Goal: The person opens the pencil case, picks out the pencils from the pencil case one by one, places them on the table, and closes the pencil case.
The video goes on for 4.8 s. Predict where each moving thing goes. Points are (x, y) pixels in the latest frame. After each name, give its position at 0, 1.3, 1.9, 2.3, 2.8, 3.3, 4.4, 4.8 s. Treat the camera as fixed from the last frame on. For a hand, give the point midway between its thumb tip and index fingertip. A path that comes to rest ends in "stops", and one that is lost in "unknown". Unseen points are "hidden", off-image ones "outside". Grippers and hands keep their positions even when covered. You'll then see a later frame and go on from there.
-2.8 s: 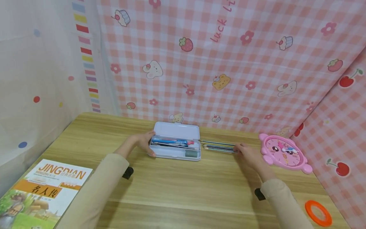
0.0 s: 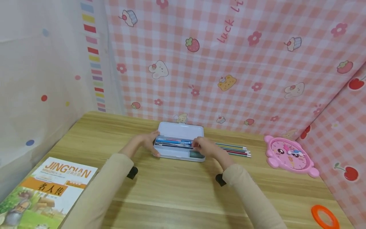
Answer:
dark striped pencil: (178, 147) (226, 154) (229, 155) (233, 156) stops
right hand: (192, 147) (237, 154) (240, 155) (227, 150) (203, 135) (201, 132) (202, 125) (203, 128)

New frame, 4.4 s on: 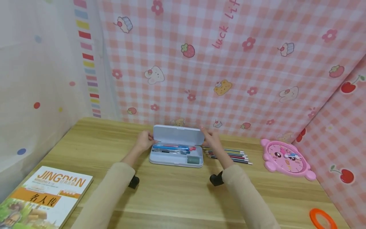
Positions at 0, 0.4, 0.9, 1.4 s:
right hand: (199, 129) (200, 132) (199, 136) (197, 147)

